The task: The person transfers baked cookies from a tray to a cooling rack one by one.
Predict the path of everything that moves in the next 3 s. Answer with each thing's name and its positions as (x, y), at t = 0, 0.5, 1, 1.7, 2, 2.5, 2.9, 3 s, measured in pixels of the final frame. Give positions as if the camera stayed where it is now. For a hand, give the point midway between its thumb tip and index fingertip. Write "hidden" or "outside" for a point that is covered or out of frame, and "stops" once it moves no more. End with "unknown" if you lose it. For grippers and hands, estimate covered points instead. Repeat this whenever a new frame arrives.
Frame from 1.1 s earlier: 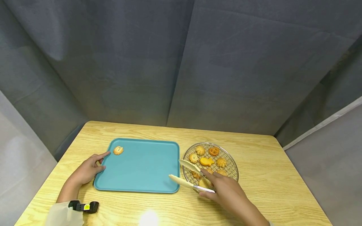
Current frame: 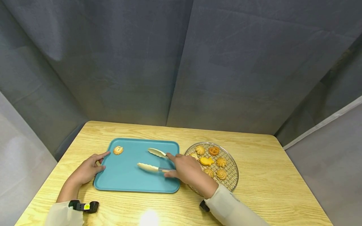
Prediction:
cream-tipped metal tongs: (164, 163) (153, 161) (141, 156) (138, 154) (143, 161) (162, 176) (187, 175) (193, 174)
round chocolate chip cookie: (118, 150) (118, 150) (118, 150) (121, 151) (125, 159) (142, 173) (164, 167) (171, 165)
right hand: (171, 162) (160, 160) (148, 155) (144, 154) (149, 162) (169, 175) (192, 174) (198, 173)

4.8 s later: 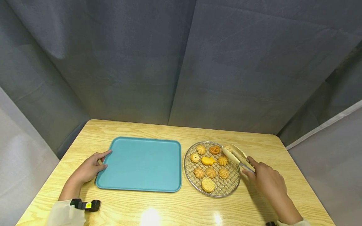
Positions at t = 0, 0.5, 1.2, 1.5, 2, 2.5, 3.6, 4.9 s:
cream-tipped metal tongs: (245, 164) (243, 163) (244, 164) (244, 164) (246, 163) (252, 161) (259, 166) (257, 171)
left hand: (118, 156) (118, 157) (115, 163) stops
right hand: (248, 163) (246, 162) (246, 162) (246, 163) (248, 163) (254, 161) (264, 166) (263, 173)

